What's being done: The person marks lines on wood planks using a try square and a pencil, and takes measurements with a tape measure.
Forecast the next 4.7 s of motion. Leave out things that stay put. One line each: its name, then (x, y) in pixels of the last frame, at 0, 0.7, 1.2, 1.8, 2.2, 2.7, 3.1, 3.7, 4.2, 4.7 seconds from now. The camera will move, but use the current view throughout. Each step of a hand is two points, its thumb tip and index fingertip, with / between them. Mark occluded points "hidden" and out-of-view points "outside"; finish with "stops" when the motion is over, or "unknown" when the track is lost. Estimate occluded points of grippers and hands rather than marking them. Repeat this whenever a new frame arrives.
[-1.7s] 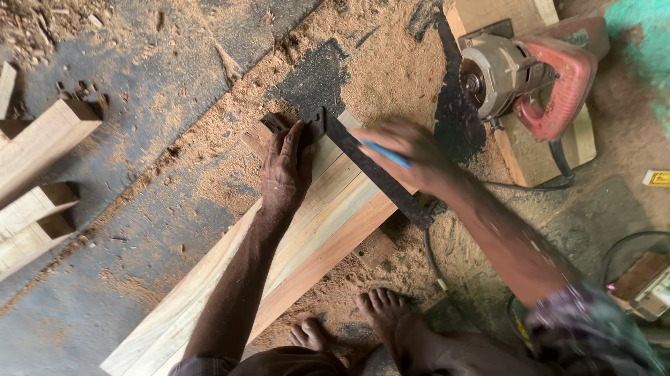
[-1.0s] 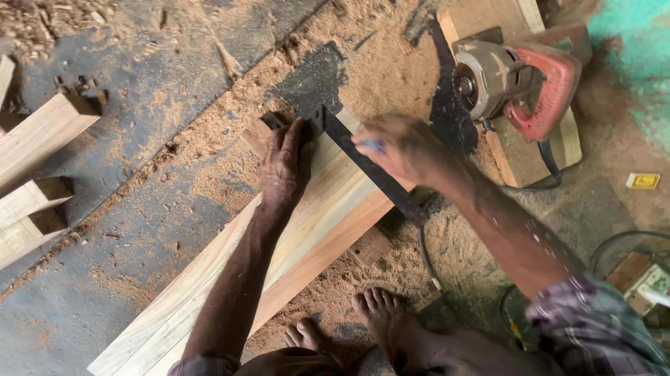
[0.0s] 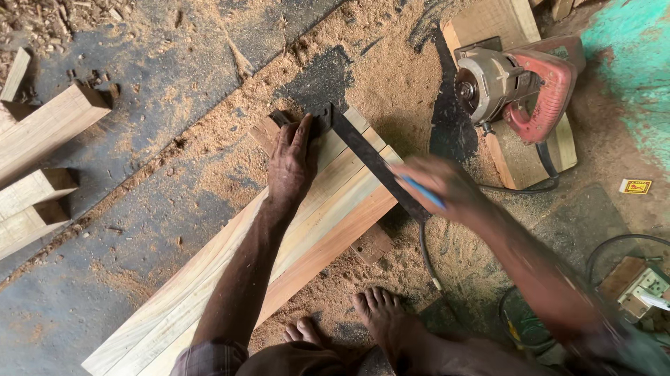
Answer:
black metal try square: (358, 144) (319, 159) (324, 161) (321, 150) (328, 166) (356, 145) (356, 148) (358, 138) stops
blue pen: (420, 190) (428, 189) (407, 185) (447, 192) (493, 211) (446, 139) (412, 145) (413, 175) (406, 151) (375, 128)
left hand: (316, 141)/(307, 114) (277, 151)/(268, 132) (284, 152)/(277, 130) (281, 143)/(271, 122) (289, 157)/(277, 139) (307, 137)/(294, 112) (313, 140)/(303, 116) (313, 132)/(303, 107) (312, 134)/(302, 106) (309, 138)/(300, 109)
right hand: (404, 184)/(394, 171) (408, 186)/(402, 173) (365, 165)/(359, 158) (431, 197)/(420, 170) (464, 208)/(452, 187) (422, 141)/(410, 128) (392, 144)/(383, 135) (393, 167)/(384, 153) (388, 145)/(376, 136) (375, 146)/(379, 149)

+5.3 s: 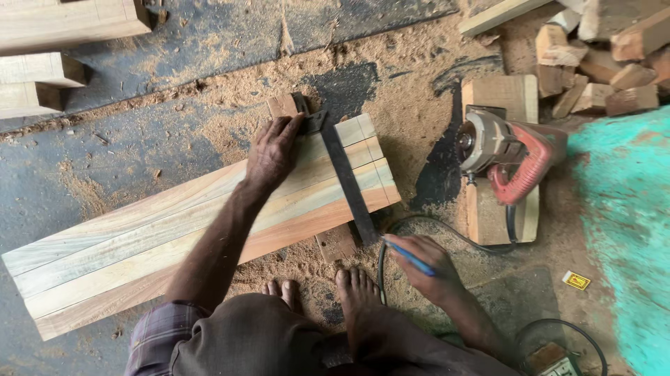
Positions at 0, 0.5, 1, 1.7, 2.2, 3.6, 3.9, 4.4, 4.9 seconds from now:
black metal try square: (339, 160) (98, 281) (121, 282) (112, 286) (114, 281) (104, 279) stops
blue pen: (409, 257) (474, 205) (293, 281) (136, 248) (114, 239) (118, 227) (117, 225) (122, 224) (125, 217)
left hand: (294, 136)/(298, 113) (106, 312)/(105, 304) (146, 317)/(152, 313) (135, 322)/(157, 308) (141, 317)/(158, 302) (132, 313)/(150, 299) stops
right hand: (394, 252)/(388, 233) (454, 195)/(447, 177) (269, 281)/(259, 269) (135, 254)/(115, 231) (110, 251)/(98, 228) (117, 237)/(102, 215) (115, 235)/(100, 214) (116, 234)/(105, 209) (122, 229)/(111, 205)

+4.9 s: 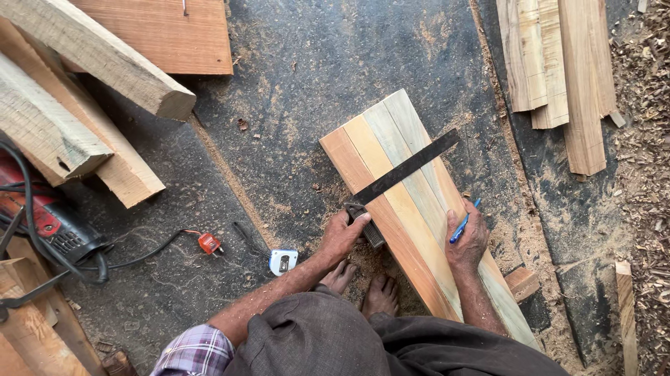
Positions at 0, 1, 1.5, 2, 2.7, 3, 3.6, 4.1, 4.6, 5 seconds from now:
blue pen: (465, 221) (464, 218) (478, 171) (457, 141) (376, 200) (416, 159) (457, 131) (353, 208) (486, 206) (474, 210)
right hand: (450, 213)/(466, 201) (448, 210)/(465, 198) (463, 165)/(453, 157) (438, 140)/(437, 143) (377, 178)/(382, 178) (393, 166)/(394, 174) (432, 139)/(427, 154) (355, 196)/(363, 195) (468, 197)/(461, 194) (457, 204)/(451, 200)

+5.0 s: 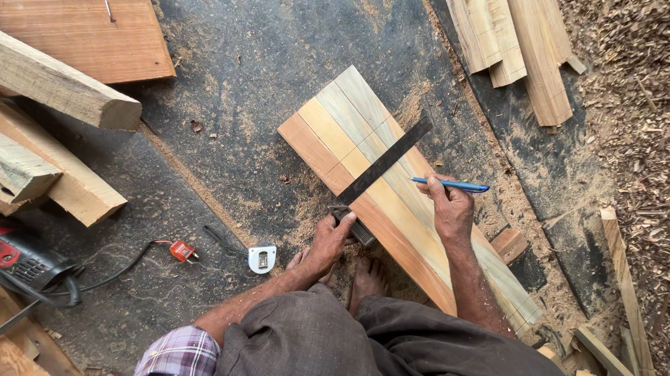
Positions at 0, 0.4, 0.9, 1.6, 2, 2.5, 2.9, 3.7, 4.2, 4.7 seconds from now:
black metal try square: (370, 174) (373, 174) (372, 178) (368, 178) (369, 178) (369, 177) (372, 171) (372, 170) (380, 287) (403, 371)
blue pen: (451, 184) (451, 179) (444, 136) (382, 172) (386, 172) (433, 128) (340, 212) (337, 214) (418, 302) outside
left hand: (350, 216)/(355, 217) (351, 216)/(355, 217) (353, 218)/(357, 217) (352, 216)/(357, 216) (352, 215)/(356, 216) (351, 215)/(355, 216) (351, 217)/(355, 215) (351, 217)/(353, 221) (376, 297)/(373, 287) (229, 290)/(243, 248)
right hand: (433, 180)/(428, 177) (433, 172)/(427, 170) (427, 133)/(422, 135) (378, 163)/(384, 166) (382, 155)/(393, 169) (415, 135)/(412, 145) (341, 200)/(348, 202) (338, 200)/(348, 204) (401, 291)/(410, 284) (393, 363)/(396, 361)

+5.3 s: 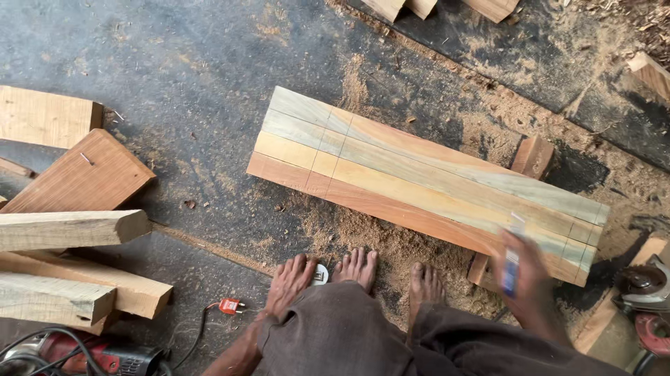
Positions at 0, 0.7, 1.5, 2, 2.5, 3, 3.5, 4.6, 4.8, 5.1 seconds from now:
blue pen: (512, 256) (456, 230) (452, 197) (483, 178) (479, 181) (458, 227) (454, 232) stops
white tape measure: (318, 275) (454, 219) (450, 191) (476, 167) (461, 161) (431, 208) (421, 216) (424, 221) (426, 222) (432, 222)
left hand: (318, 282)/(312, 259) (420, 207)/(420, 210) (335, 130)/(332, 127) (278, 94)/(266, 80) (283, 91)/(269, 73) (259, 146)/(245, 134) (260, 148)/(244, 136) (253, 144)/(239, 134) stops
right hand: (495, 259)/(503, 234) (438, 232)/(445, 213) (450, 209)/(446, 184) (482, 187)/(474, 171) (474, 192)/(470, 173) (451, 230)/(447, 216) (448, 242)/(443, 222) stops

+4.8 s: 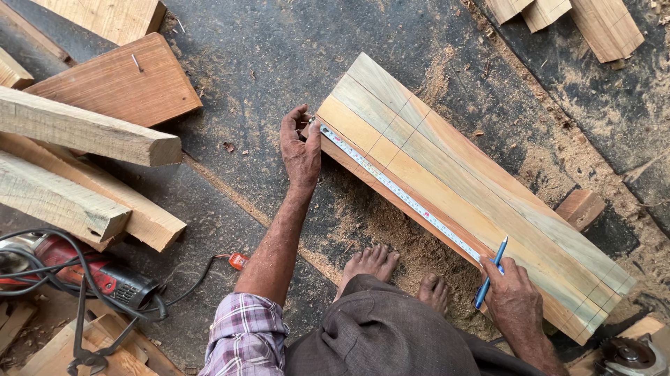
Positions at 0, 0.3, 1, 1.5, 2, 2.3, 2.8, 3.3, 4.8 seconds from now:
black metal try square: hidden hidden hidden hidden (494, 341) (473, 301) (438, 232) (402, 164) (406, 146)
blue pen: (491, 274) (492, 273) (495, 273) (537, 341) (499, 374) outside outside (505, 174) (415, 194)
white tape measure: (491, 266) (497, 268) (504, 273) (525, 328) (479, 370) hidden hidden hidden hidden
left hand: (316, 124)/(303, 109) (320, 128)/(306, 110) (445, 227)/(448, 222) (461, 253)/(468, 248) (426, 237)/(428, 234) (439, 243)/(444, 237) (483, 266)/(475, 255) (434, 151)/(438, 127) (373, 186)/(379, 182)
right hand: (483, 282)/(483, 260) (485, 280)/(486, 260) (500, 274)/(500, 260) (523, 334)/(534, 322) (484, 373)/(499, 365) (518, 340)/(543, 332) (504, 258)/(521, 242) (464, 182)/(491, 150) (405, 199)/(399, 173)

